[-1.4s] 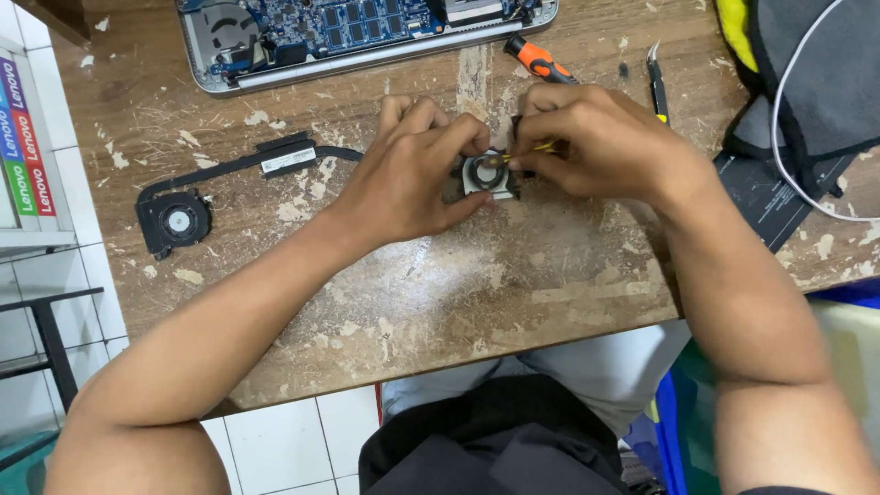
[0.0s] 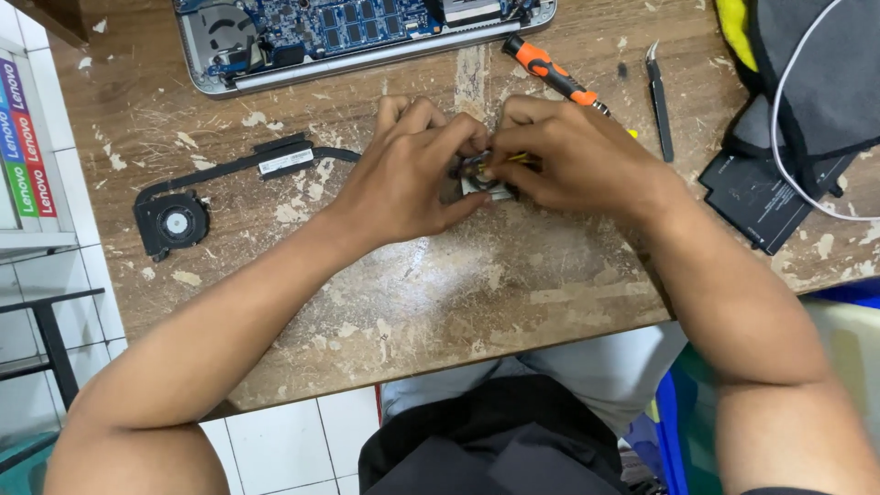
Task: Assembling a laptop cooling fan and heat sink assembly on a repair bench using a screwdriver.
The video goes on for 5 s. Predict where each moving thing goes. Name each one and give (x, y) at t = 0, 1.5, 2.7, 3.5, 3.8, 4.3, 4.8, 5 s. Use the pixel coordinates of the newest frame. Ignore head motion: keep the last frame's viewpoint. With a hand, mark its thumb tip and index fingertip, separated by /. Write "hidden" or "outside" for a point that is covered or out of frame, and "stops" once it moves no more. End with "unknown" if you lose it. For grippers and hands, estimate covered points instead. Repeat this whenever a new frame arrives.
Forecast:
yellow and red toothbrush: (520, 158) (525, 156) (543, 154) (540, 166) (540, 144) (538, 168) (517, 158) (531, 170)
right hand: (501, 169)/(498, 169) (507, 170)/(506, 167) (526, 172)/(521, 163) (523, 183)/(517, 178) (518, 160)/(517, 154) (524, 185)/(522, 182) (501, 168)/(498, 169) (515, 189)/(509, 186)

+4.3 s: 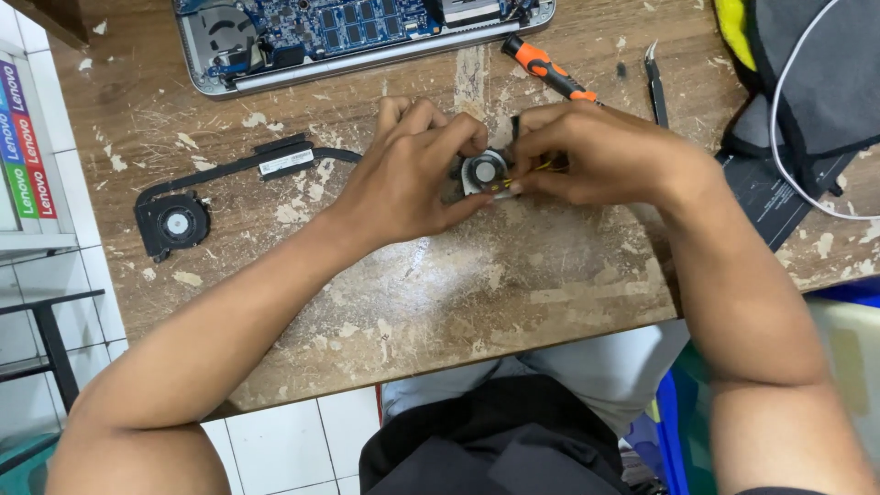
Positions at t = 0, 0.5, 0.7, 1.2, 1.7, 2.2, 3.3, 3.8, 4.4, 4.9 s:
yellow and red toothbrush: (539, 168) (517, 158) (532, 170) (519, 155) (557, 146) (578, 106) hidden hidden hidden (584, 131)
small black brush: (516, 127) (516, 127) (516, 127) (516, 127) (516, 127) (516, 127) (553, 138) (527, 143) (506, 155) (479, 149)
left hand: (487, 208)/(477, 150) (484, 207)/(475, 151) (487, 205)/(475, 150) (489, 206)/(479, 155) (490, 207)/(477, 152) (494, 205)/(482, 151) (492, 207)/(488, 144) (494, 207)/(488, 136) (487, 206)/(487, 133) (495, 213)/(479, 128)
right hand: (525, 184)/(522, 182) (502, 168)/(499, 168) (516, 189)/(510, 185) (502, 165)/(502, 163) (532, 161)/(532, 157) (561, 111)/(569, 94) (547, 150)/(543, 136) (517, 162)/(505, 153) (504, 166)/(503, 157) (479, 160)/(474, 150)

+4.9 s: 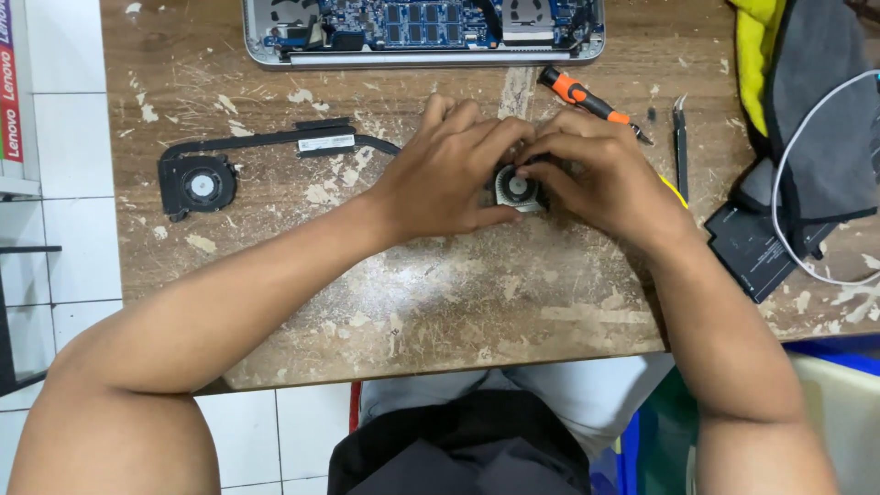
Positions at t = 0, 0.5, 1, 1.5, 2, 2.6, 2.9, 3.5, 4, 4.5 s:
small black brush: (542, 161) (526, 179) (555, 182) (541, 163) (531, 184) (533, 188) (525, 178) (521, 165) (532, 154) (547, 157)
left hand: (520, 226)/(524, 143) (525, 236)/(528, 138) (521, 233)/(527, 149) (526, 237)/(527, 145) (516, 231)/(524, 141) (518, 233)/(523, 144) (519, 235)/(526, 130) (518, 236)/(528, 123) (519, 232)/(533, 122) (517, 223)/(536, 127)
right hand: (519, 173)/(517, 163) (502, 192)/(498, 179) (537, 198)/(533, 188) (515, 173)/(517, 162) (504, 199)/(503, 191) (507, 202)/(504, 193) (500, 182)/(497, 180) (508, 166)/(508, 162) (527, 159)/(529, 157) (538, 165)/(535, 157)

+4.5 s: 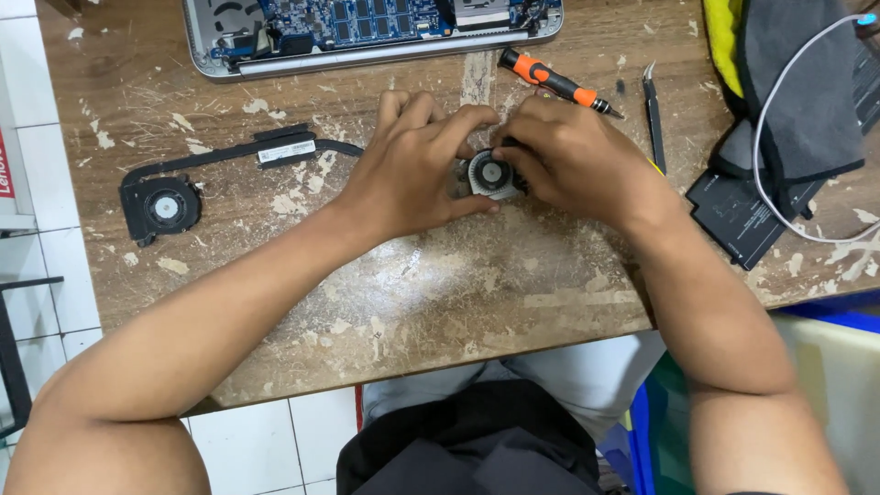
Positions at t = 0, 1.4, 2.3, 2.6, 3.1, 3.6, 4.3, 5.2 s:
small black brush: (510, 143) (517, 179) hidden hidden (505, 190) (504, 182) hidden (533, 168)
left hand: (492, 213)/(499, 113) (490, 227)/(492, 135) (472, 208)/(496, 146) (468, 202)/(481, 167) (465, 198)/(491, 161) (467, 200)/(492, 159) (469, 202)/(483, 162) (480, 218)/(494, 152)
right hand: (504, 152)/(501, 144) (492, 200)/(490, 195) (518, 199)/(503, 194) (483, 204)/(472, 199) (481, 205)/(474, 202) (479, 200)/(474, 193) (489, 198)/(478, 197) (512, 176)/(506, 167)

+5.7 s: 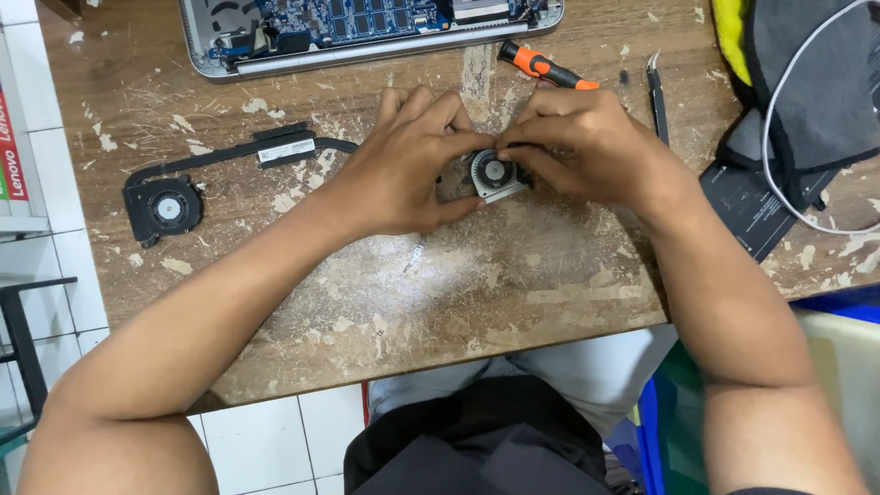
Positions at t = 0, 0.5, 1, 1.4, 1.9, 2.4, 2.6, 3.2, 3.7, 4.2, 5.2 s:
small black brush: (525, 147) (513, 142) (503, 166) (521, 181) (520, 165) (519, 149) (519, 143) (528, 152) (535, 160) (523, 165) (507, 178)
left hand: (483, 216)/(496, 146) (481, 216)/(499, 97) (478, 218)/(498, 96) (478, 216)/(505, 114) (479, 216)/(503, 119) (480, 218)/(498, 106) (481, 216)/(505, 105) (480, 217)/(497, 108) (481, 215)/(503, 112) (482, 216)/(503, 116) (472, 209)/(502, 120)
right hand: (503, 154)/(496, 144) (490, 152)/(486, 144) (477, 177)/(478, 178) (497, 194)/(490, 191) (487, 190)/(483, 187) (487, 150)/(485, 147) (508, 150)/(504, 143) (482, 171)/(475, 167) (524, 170)/(514, 166) (506, 176)/(498, 177) (484, 194)/(486, 197)

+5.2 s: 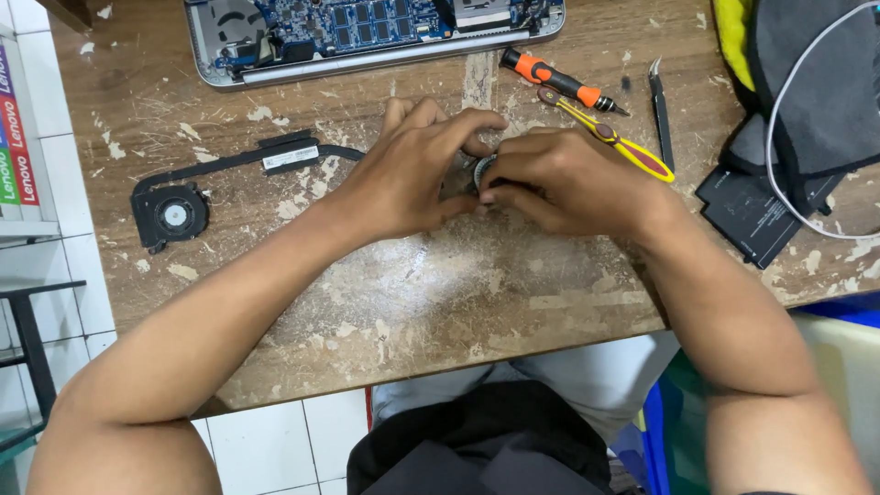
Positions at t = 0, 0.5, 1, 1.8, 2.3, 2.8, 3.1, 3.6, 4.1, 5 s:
small black brush: (509, 184) (516, 196) (503, 163) (509, 183) (515, 184) (525, 185) (531, 185) (540, 186) (538, 155) (547, 175)
right hand: (487, 199)/(488, 203) (489, 211)/(483, 206) (484, 179)/(485, 177) (488, 192)/(492, 193) (491, 205)/(489, 203) (494, 205)/(490, 198) (521, 179)/(520, 175) (516, 192)/(512, 184) (518, 171)/(513, 164) (529, 185)/(520, 184)

